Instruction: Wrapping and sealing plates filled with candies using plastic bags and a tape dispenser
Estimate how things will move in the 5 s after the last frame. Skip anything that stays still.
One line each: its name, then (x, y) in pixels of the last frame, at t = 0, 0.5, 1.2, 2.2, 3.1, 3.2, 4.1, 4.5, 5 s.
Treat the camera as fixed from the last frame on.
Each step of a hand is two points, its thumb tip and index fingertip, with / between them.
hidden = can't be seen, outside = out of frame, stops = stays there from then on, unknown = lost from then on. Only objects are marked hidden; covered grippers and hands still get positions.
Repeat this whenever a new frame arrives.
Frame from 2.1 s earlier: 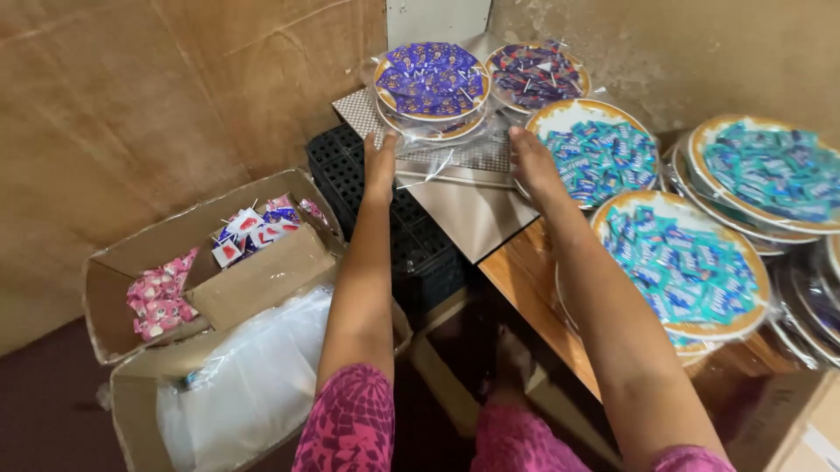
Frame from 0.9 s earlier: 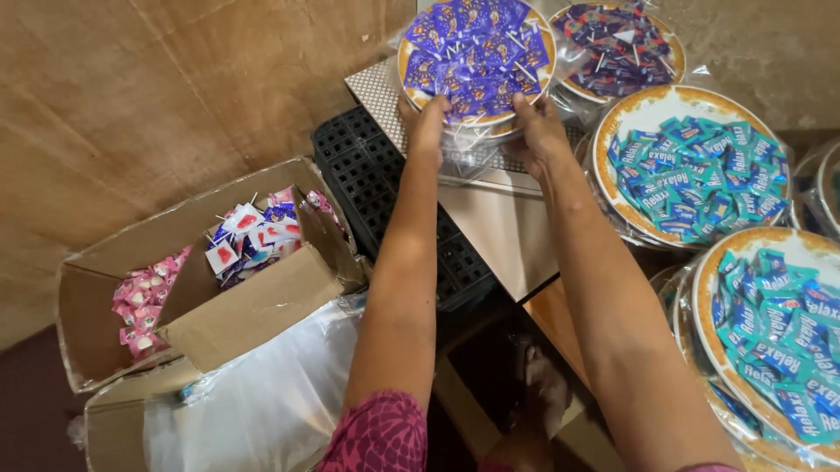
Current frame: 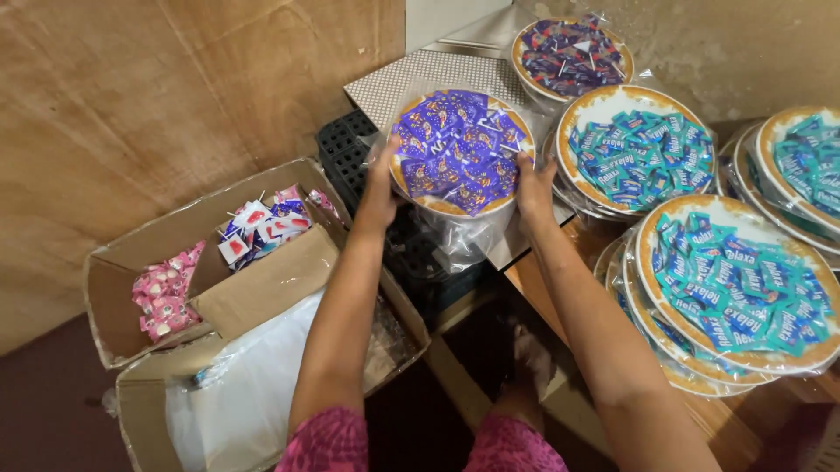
bagged plate of purple lollipops: (461, 152) (465, 147) (468, 252) outside hidden hidden outside outside outside
left hand: (405, 118)/(395, 124) (421, 139)/(414, 142) (413, 245)/(418, 233) outside/(836, 354) unknown
right hand: (515, 148)/(542, 153) (511, 139)/(511, 155) (527, 231)/(507, 238) outside unknown

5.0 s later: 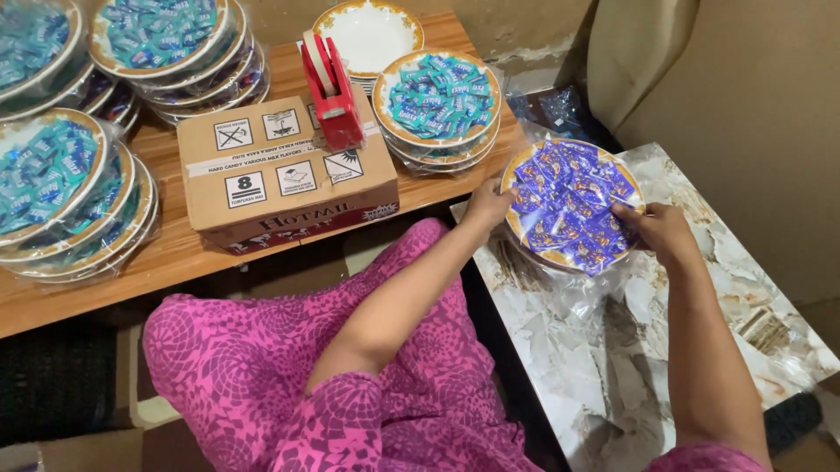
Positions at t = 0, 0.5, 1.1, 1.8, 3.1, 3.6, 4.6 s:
bagged plate of purple lollipops: (572, 206) (586, 190) (448, 51) (231, 161) (236, 158) (218, 156) (215, 157)
left hand: (516, 188)/(510, 183) (522, 184)/(513, 173) (339, 71)/(341, 44) (119, 101)/(163, 98) (167, 180)/(170, 166) (167, 209)/(170, 193) (203, 219)/(203, 207)
right hand: (612, 206)/(626, 220) (646, 213)/(639, 196) (528, 76)/(523, 57) (263, 202)/(230, 186) (304, 183)/(317, 135) (311, 190)/(311, 124) (268, 205)/(257, 172)

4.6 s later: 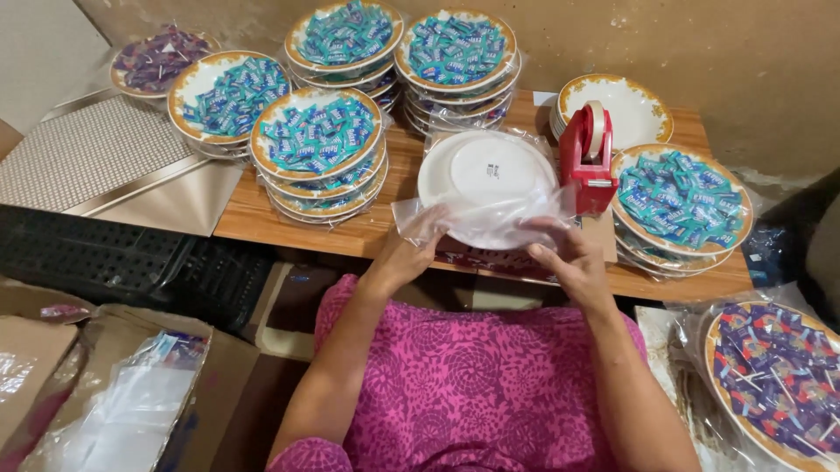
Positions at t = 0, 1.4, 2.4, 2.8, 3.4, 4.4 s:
red tape dispenser: (587, 160) (587, 160) (590, 179) (602, 173) stops
left hand: (443, 230)/(445, 218) (485, 204)/(491, 191) (486, 200)/(493, 185) (478, 197)/(484, 182) (479, 199)/(484, 182) (459, 214)/(469, 198)
right hand: (519, 249)/(523, 216) (600, 231)/(582, 214) (573, 142)/(579, 118) (531, 138)/(543, 139) (544, 130)/(547, 116) (596, 238)/(566, 226)

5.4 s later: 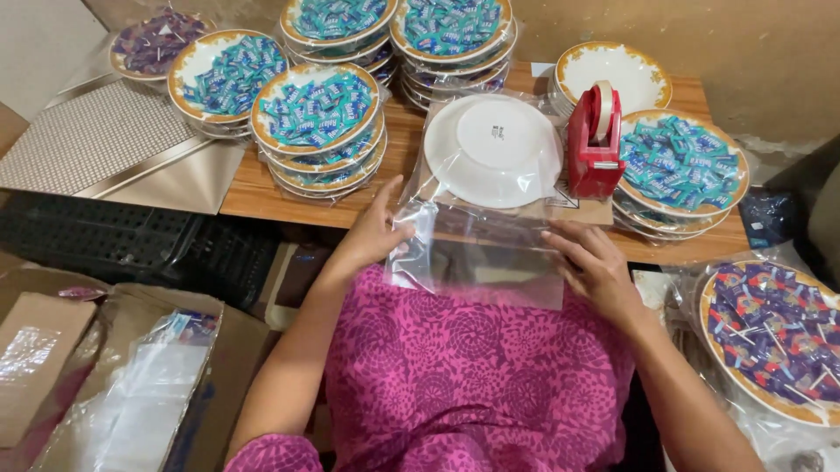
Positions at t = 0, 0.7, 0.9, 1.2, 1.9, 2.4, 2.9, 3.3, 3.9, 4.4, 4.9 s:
left hand: (413, 233)/(401, 175) (378, 245)/(370, 202) (377, 249)/(370, 207) (374, 242)/(374, 204) (504, 198)/(514, 190) (468, 185)/(476, 175) (407, 186)/(402, 163) (463, 251)/(462, 211) (448, 256)/(448, 258) (445, 265)/(441, 267) (452, 268)/(443, 275)
right hand: (550, 253)/(542, 239) (564, 267)/(549, 256) (556, 274)/(551, 253) (546, 244)/(535, 237) (538, 250)/(524, 240) (541, 236)/(536, 220) (541, 218)/(534, 218) (514, 218)/(505, 214) (541, 219)/(518, 202) (526, 207)/(518, 201) (499, 221)/(491, 186)

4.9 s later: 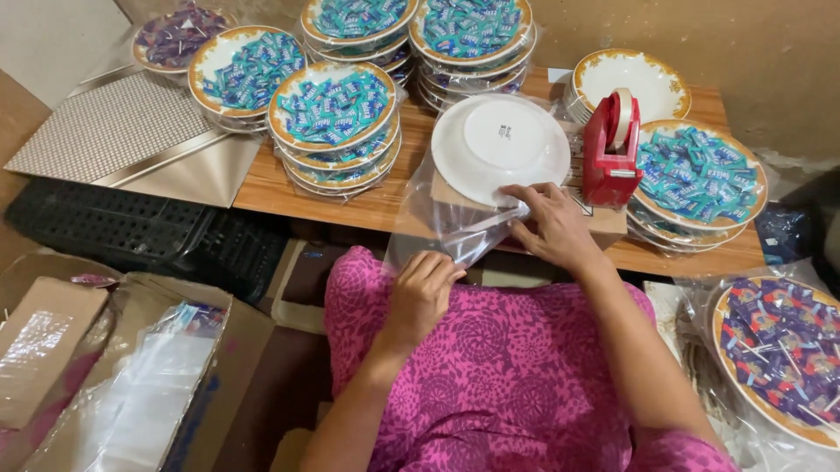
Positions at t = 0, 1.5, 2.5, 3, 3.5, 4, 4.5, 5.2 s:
left hand: (464, 271)/(454, 278) (461, 255)/(466, 247) (453, 220)/(474, 215) (465, 196)/(475, 192) (473, 168)/(481, 177) (483, 167)/(488, 171) (481, 150)/(485, 172) (443, 204)/(441, 180)
right hand: (513, 226)/(506, 191) (514, 224)/(504, 200) (508, 242)/(501, 221) (516, 229)/(507, 222) (507, 221)/(504, 220) (529, 203)/(510, 208) (524, 212)/(516, 194) (517, 190)/(494, 200)

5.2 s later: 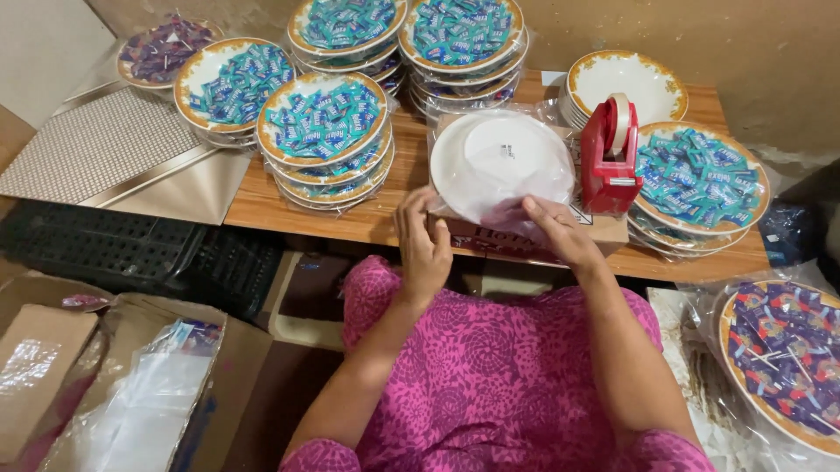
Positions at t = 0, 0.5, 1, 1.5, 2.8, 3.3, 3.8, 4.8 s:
left hand: (437, 219)/(435, 195) (455, 204)/(461, 206) (470, 200)/(473, 195) (469, 189)/(476, 189) (469, 226)/(475, 181) (502, 215)/(493, 180) (515, 213)/(506, 185) (514, 169)/(514, 171)
right hand: (513, 203)/(490, 214) (528, 184)/(506, 197) (519, 194)/(506, 191) (516, 203)/(501, 207) (525, 200)/(505, 208) (518, 213)/(502, 188) (511, 192)/(529, 166) (529, 174)/(534, 157)

